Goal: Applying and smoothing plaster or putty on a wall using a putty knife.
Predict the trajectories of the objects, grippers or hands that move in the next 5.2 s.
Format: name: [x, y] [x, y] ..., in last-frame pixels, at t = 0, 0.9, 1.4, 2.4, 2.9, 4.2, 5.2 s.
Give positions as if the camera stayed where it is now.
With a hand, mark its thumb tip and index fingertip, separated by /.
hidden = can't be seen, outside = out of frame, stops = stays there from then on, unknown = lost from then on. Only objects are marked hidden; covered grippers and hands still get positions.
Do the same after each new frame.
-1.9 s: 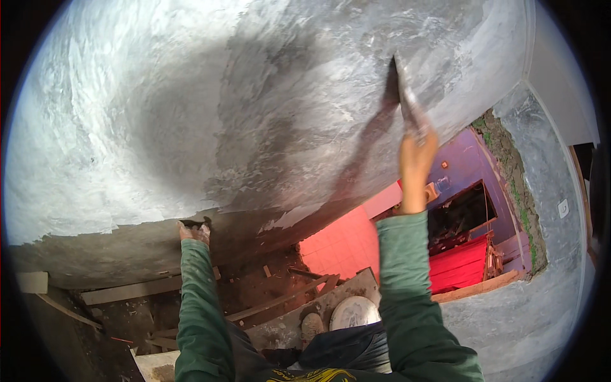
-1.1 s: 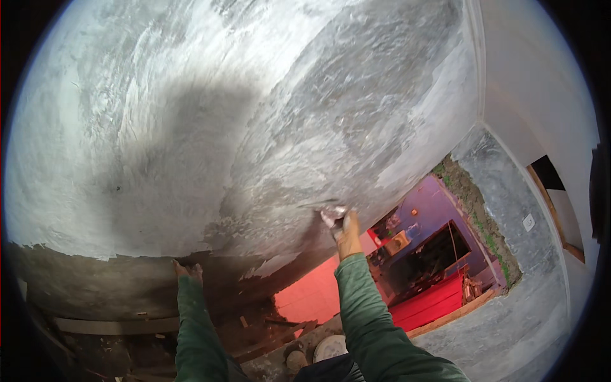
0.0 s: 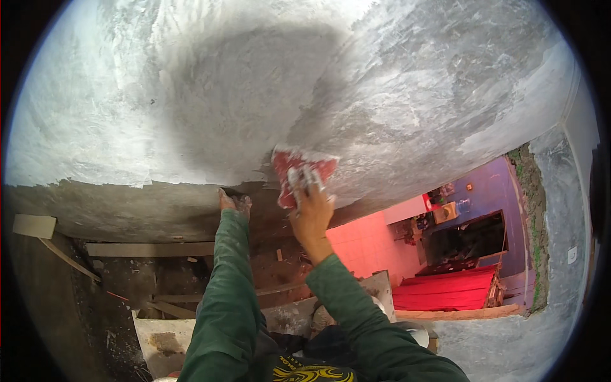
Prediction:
red putty knife: [302, 172] [365, 190] [335, 214] [351, 177] [339, 208] [324, 208] [535, 86]
left hand: [217, 187]/[232, 194] [205, 183]/[219, 190] [206, 181]/[219, 190] [206, 182]/[220, 193] [206, 183]/[222, 195] [213, 180]/[225, 181] [215, 181]/[230, 183]
right hand: [304, 205]/[295, 171] [350, 197]/[358, 192] [343, 216]/[342, 213] [344, 189]/[351, 178] [346, 212]/[346, 207] [329, 214]/[332, 207] [550, 101]/[547, 96]

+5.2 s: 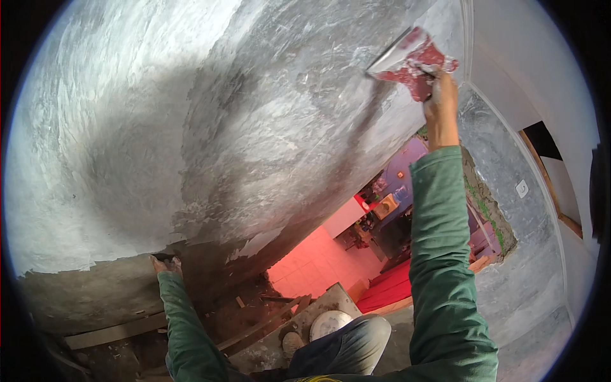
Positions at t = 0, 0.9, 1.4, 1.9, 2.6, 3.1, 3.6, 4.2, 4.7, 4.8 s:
red putty knife: [411, 63] [266, 240] [337, 233] [353, 238] [349, 208] [439, 112] [468, 2] outside stops
left hand: [150, 252]/[164, 250] [149, 253]/[164, 254] [143, 252]/[159, 252] [146, 256]/[158, 258] [147, 260]/[145, 258] [140, 274]/[137, 275] [93, 305]/[84, 299] [107, 352]/[100, 344] unknown
right hand: [431, 69]/[427, 66] [269, 250]/[268, 242] [351, 245]/[348, 238] [369, 247]/[366, 236] [364, 216]/[353, 207] [427, 131]/[433, 118] [453, 19]/[471, 7] outside outside outside

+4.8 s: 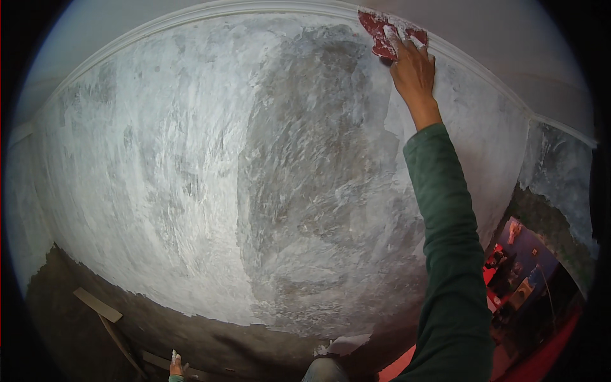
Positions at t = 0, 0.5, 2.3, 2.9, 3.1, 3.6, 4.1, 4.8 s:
red putty knife: [389, 33] [366, 45] [221, 186] [150, 271] [138, 291] [147, 308] [167, 301] [206, 297]
right hand: [402, 60]/[393, 36] [382, 68]/[373, 37] [255, 215]/[236, 191] [409, 46]/[428, 34] [401, 46]/[419, 32] [353, 33]/[373, 23] [333, 64]/[337, 35] [265, 288]/[260, 260]

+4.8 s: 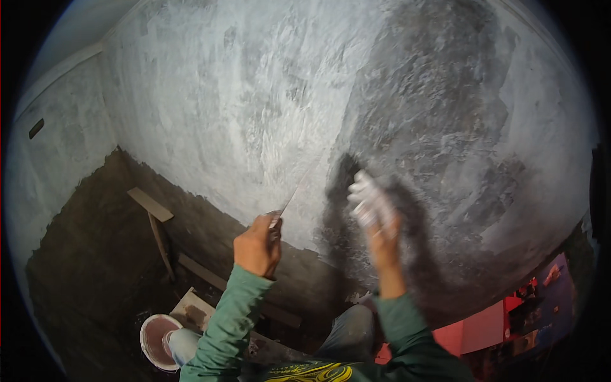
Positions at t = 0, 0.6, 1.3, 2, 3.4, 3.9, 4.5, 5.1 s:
red putty knife: [286, 204] [354, 193] [427, 193] [384, 194] [397, 180] [409, 172] [350, 180] [318, 192]
left hand: [277, 225]/[275, 217] [320, 243]/[324, 216] [383, 211]/[386, 218] [376, 218]/[380, 208] [379, 221]/[385, 193] [382, 217]/[389, 194] [332, 213]/[340, 190] [302, 226]/[307, 207]
right hand: [361, 210]/[362, 180] [359, 224]/[352, 215] [412, 227]/[404, 214] [404, 222]/[421, 200] [400, 210]/[389, 183] [415, 218]/[409, 189] unknown

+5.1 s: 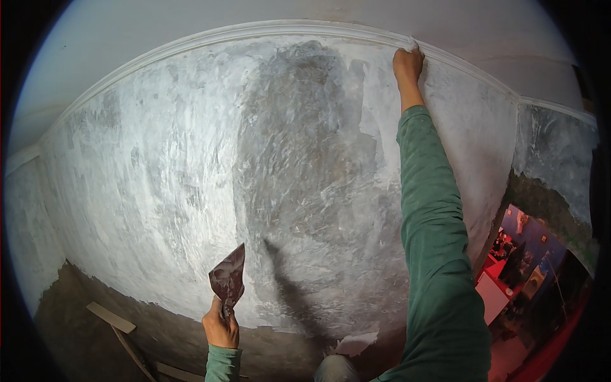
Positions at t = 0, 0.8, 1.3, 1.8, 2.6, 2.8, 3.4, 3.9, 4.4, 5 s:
red putty knife: [228, 278] [224, 291] [217, 299] [224, 298] [222, 303] [224, 304] [221, 307] [230, 304] [233, 307] [235, 310]
left hand: [226, 308]/[224, 292] [223, 318]/[220, 304] [218, 327]/[215, 314] [223, 323]/[219, 313] [222, 331]/[216, 317] [225, 331]/[219, 318] [221, 334]/[215, 320] [230, 331]/[225, 319] [233, 333]/[228, 321] [234, 336]/[230, 327]
right hand: [401, 50]/[408, 39] [390, 56]/[405, 47] [400, 42]/[401, 36] [394, 53]/[400, 50] [381, 58]/[397, 38] [421, 55]/[430, 47] [396, 56]/[411, 47] [419, 44]/[428, 43] [398, 51]/[411, 48] [349, 52]/[351, 44]

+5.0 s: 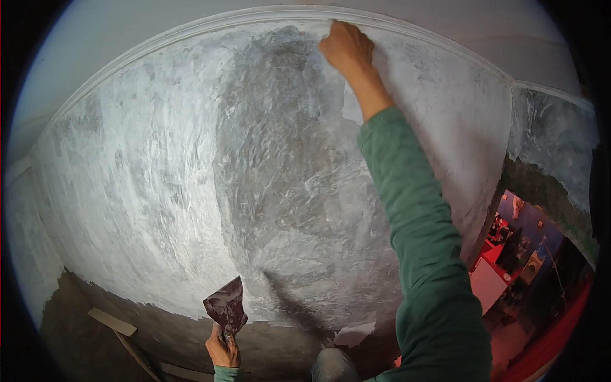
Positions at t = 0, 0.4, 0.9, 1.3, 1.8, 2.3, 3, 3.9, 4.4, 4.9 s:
red putty knife: [226, 307] [231, 296] [285, 299] [441, 381] outside outside outside outside outside outside
left hand: [227, 332]/[223, 323] [230, 316]/[233, 310] [276, 324]/[282, 318] [354, 364]/[357, 365] outside outside outside outside outside outside
right hand: [330, 36]/[333, 28] [304, 240]/[306, 233] [296, 315]/[294, 304] outside outside outside outside outside outside outside

